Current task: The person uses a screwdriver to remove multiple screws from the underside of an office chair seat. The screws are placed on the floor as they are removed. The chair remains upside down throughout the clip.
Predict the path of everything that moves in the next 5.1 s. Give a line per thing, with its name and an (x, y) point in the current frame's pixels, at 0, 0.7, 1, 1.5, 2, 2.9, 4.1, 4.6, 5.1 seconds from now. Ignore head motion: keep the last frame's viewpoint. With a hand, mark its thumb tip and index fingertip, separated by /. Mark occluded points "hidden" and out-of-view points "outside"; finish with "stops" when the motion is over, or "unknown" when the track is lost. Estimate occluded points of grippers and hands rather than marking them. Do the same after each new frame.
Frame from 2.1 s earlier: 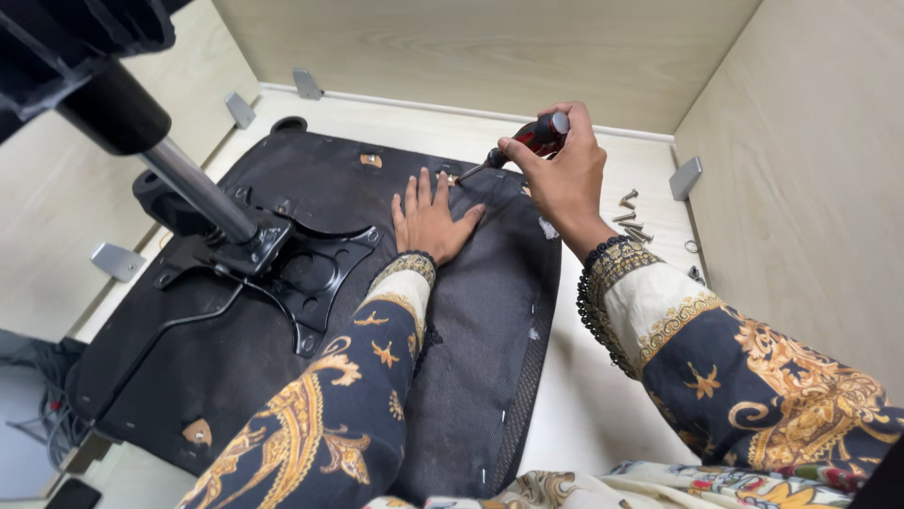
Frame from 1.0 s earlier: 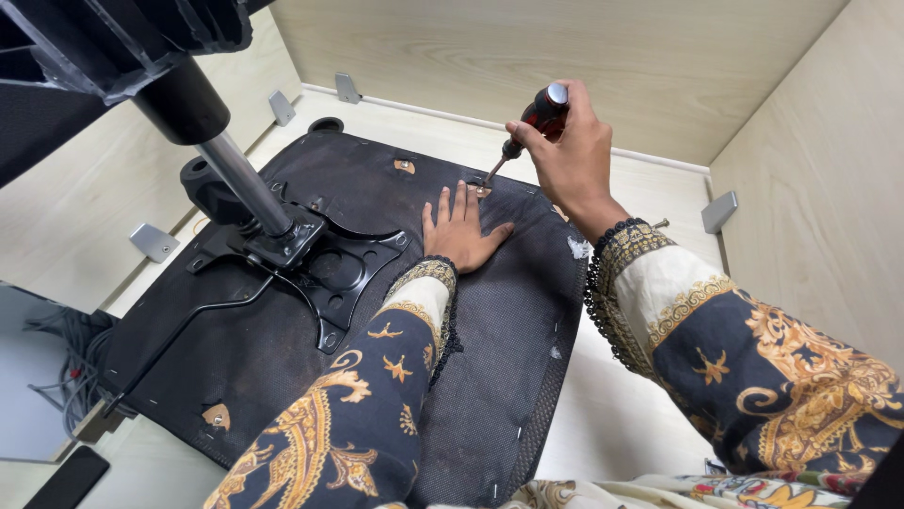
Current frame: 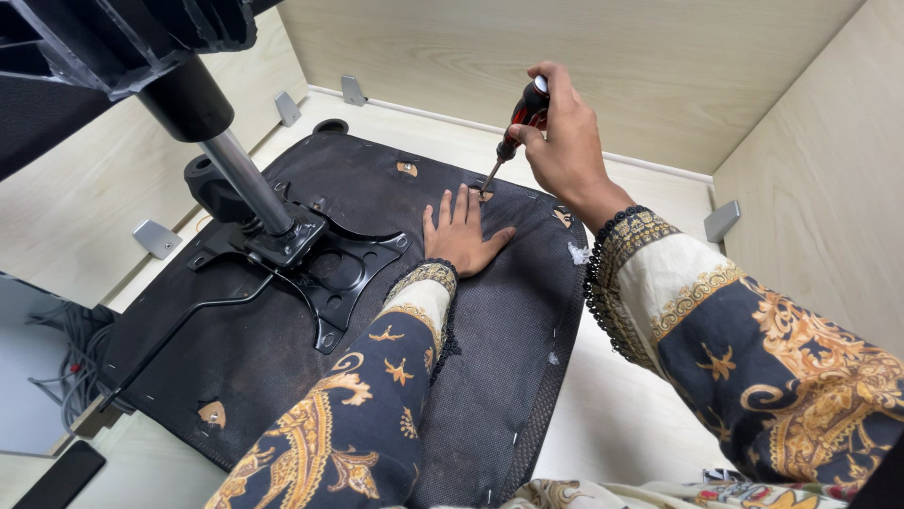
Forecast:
red and black screwdriver: (511, 139) (510, 136) (511, 135) (512, 136) (507, 135) (487, 135) (524, 134) (518, 130) (526, 141)
left hand: (512, 232)/(471, 191) (511, 231)/(471, 191) (511, 230)/(471, 191) (512, 230)/(472, 189) (514, 231)/(473, 189) (514, 241)/(477, 188) (516, 226)/(477, 180) (522, 230)/(480, 179) (521, 227)/(447, 175)
right hand: (514, 128)/(532, 75) (512, 126)/(527, 76) (513, 126)/(531, 75) (515, 125)/(531, 76) (504, 122)/(522, 58) (469, 92)/(476, 56) (524, 116)/(542, 107) (517, 135)/(520, 118) (526, 148)/(536, 132)

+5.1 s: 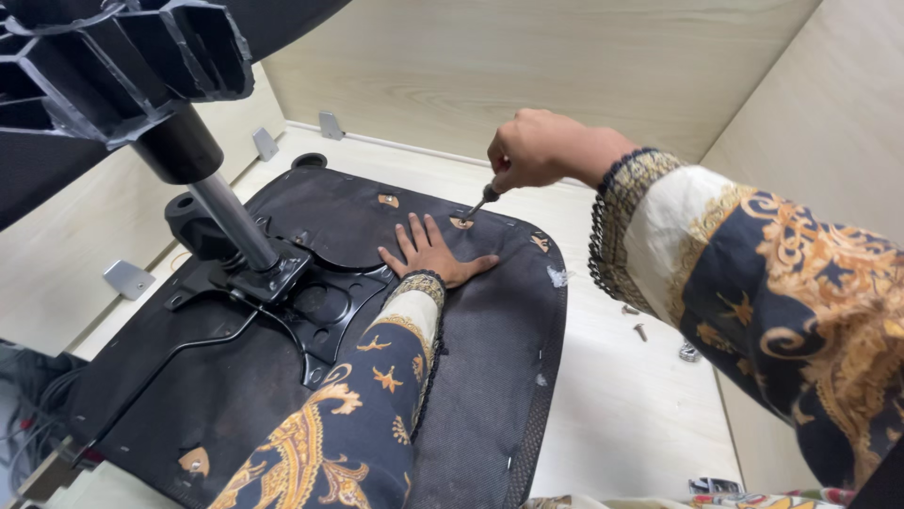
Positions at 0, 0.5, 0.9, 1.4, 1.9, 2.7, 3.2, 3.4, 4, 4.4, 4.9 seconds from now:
red and black screwdriver: (497, 184) (498, 186) (495, 184) (498, 190) (485, 191) (485, 188) (476, 187) (461, 177) (462, 179) (484, 179) (479, 180)
left hand: (498, 264)/(424, 216) (501, 291)/(438, 223) stops
right hand: (498, 191)/(506, 175) (498, 201)/(530, 185) (496, 202)/(527, 173) (497, 203)/(522, 180) (485, 200)/(509, 179) (466, 185)/(496, 185) (474, 216)/(475, 179) (427, 172)/(465, 139) (462, 179)/(450, 159) (485, 173)/(480, 147) (468, 165)/(474, 136)

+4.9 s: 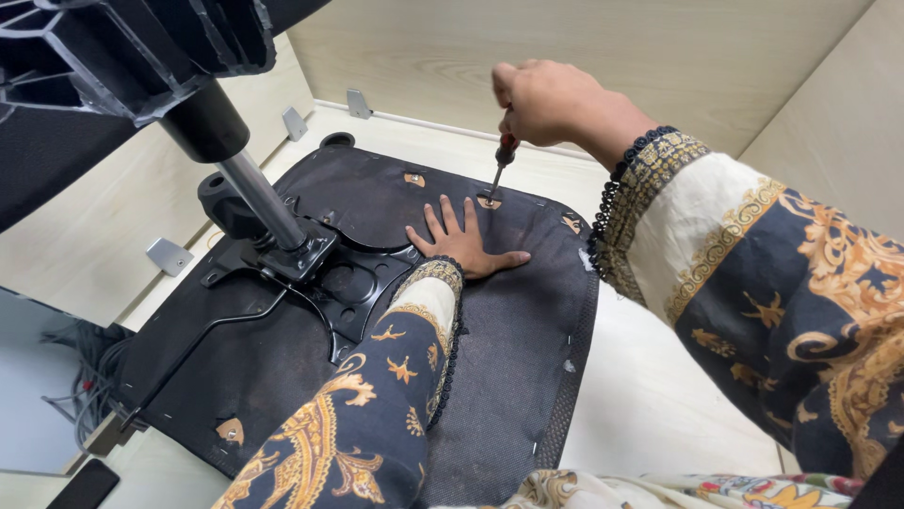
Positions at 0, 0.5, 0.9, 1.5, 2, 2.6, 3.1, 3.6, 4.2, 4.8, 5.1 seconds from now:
left hand: (528, 263)/(466, 198) (527, 262)/(464, 198) (527, 263)/(466, 199) (527, 262)/(467, 197) (527, 261)/(465, 196) (526, 263)/(466, 199) (527, 263)/(466, 199) (528, 264)/(471, 196) (526, 265)/(475, 199) (525, 256)/(476, 197) (482, 203)/(476, 197)
right hand: (496, 130)/(503, 99) (493, 116)/(517, 98) (487, 114)/(531, 97) (507, 130)/(497, 114) (501, 123)/(489, 109) (500, 135)/(490, 122) (500, 133)/(520, 90) (486, 114)/(518, 124) (504, 130)/(530, 90) (504, 139)/(505, 89) (510, 136)/(516, 98)

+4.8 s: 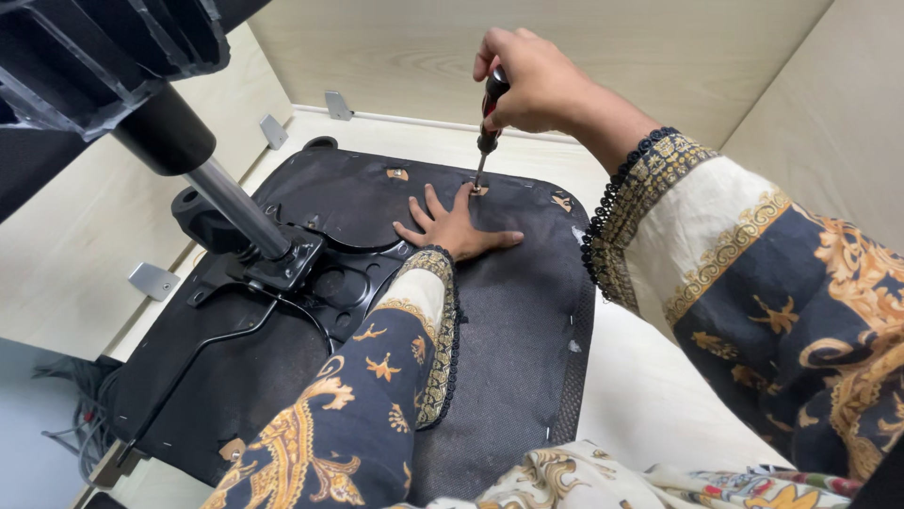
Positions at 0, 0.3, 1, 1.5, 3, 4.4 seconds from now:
red and black screwdriver: (489, 130) (489, 131) (496, 201) stops
metal screw: (477, 185) (465, 186) stops
left hand: (519, 243)/(464, 187) (471, 193)/(465, 187) stops
right hand: (488, 125)/(484, 73) (493, 122)/(497, 82) (495, 234)/(512, 204) stops

